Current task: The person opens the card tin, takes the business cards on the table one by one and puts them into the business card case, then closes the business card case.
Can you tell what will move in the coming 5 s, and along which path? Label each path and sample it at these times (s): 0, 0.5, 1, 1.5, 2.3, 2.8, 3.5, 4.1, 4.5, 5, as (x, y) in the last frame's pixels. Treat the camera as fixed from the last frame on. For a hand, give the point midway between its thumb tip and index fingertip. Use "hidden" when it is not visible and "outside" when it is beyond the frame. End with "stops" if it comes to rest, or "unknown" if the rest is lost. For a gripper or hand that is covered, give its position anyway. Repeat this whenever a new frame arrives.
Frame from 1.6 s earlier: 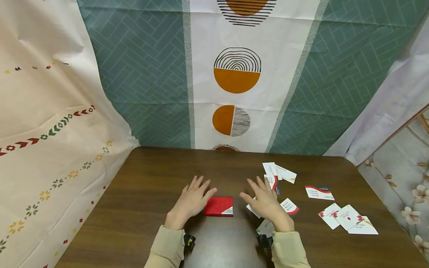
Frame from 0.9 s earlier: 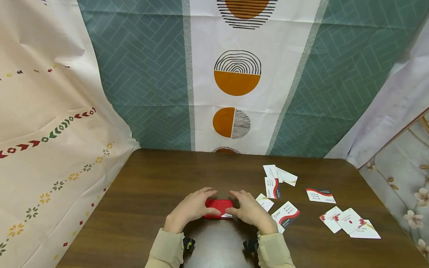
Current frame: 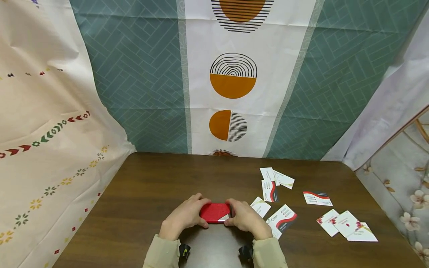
left hand: (208, 216) (208, 216) (208, 215) (208, 215) (206, 212) (206, 210) (206, 201) (205, 198) (205, 195) (208, 199)

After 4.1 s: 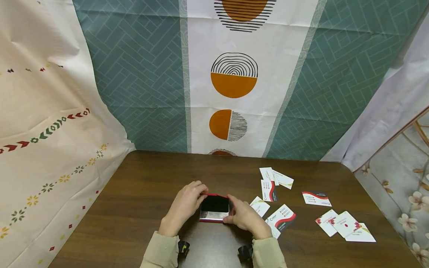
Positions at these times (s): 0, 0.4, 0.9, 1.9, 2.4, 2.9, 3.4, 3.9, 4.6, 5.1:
white business card with yellow-green accent: (260, 206) (260, 206) (260, 206) (260, 206) (260, 206) (253, 210) (255, 211) (258, 210) (252, 197) (239, 191)
left hand: (205, 197) (205, 194) (207, 198) (207, 208) unknown
right hand: (223, 209) (222, 209) (223, 208) (225, 206) (249, 202) (255, 208) (256, 211) (259, 206) (254, 194) (241, 188)

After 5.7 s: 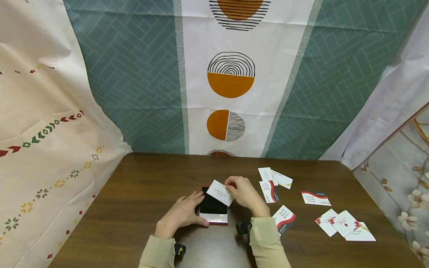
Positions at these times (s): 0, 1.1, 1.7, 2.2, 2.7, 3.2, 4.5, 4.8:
white business card with yellow-green accent: (221, 193) (214, 203) (211, 209) (211, 211) (210, 212) (214, 213) stops
right hand: (224, 188) (216, 196) (214, 204) (214, 208) (214, 210) (220, 197) (272, 193) (271, 196)

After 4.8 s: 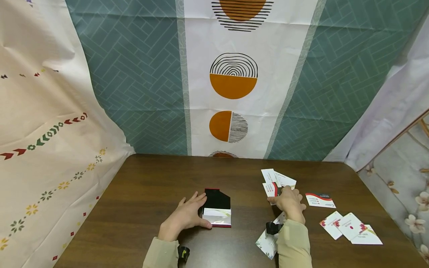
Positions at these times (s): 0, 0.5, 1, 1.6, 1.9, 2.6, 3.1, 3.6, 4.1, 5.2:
business card with red and dark wave: (271, 191) (269, 194) (267, 188) (252, 187) (244, 188) (229, 191) (218, 197) (218, 199) (218, 202) (215, 213)
right hand: (274, 198) (275, 196) (272, 188) (258, 184) (249, 184) (233, 187) (222, 193) (223, 195) (224, 198) (220, 210)

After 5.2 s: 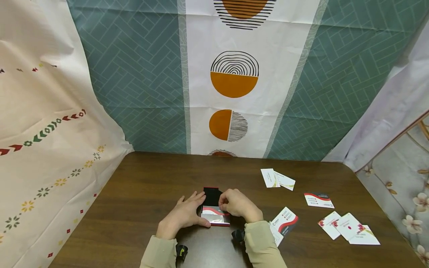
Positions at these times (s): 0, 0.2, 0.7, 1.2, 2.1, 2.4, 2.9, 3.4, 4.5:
white business card with yellow-green accent: (270, 178) (270, 178) (270, 178) (270, 178) (269, 177) (269, 176) (268, 179) (264, 177) (250, 185)
right hand: (219, 209) (219, 209) (219, 212) (223, 200) (269, 176) (269, 179) (272, 181) (267, 179) (253, 187)

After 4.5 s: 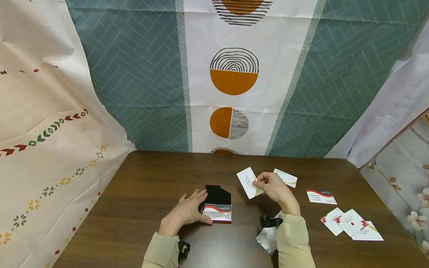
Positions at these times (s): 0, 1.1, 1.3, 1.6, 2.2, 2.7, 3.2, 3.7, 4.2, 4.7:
white business card with yellow-green accent: (250, 182) (228, 190) (223, 193) (220, 193) (217, 201) (215, 207) (214, 210) (214, 211) (217, 211) (217, 211)
right hand: (254, 185) (231, 187) (226, 189) (223, 190) (219, 196) (217, 204) (217, 208) (217, 208) (221, 200) (245, 179)

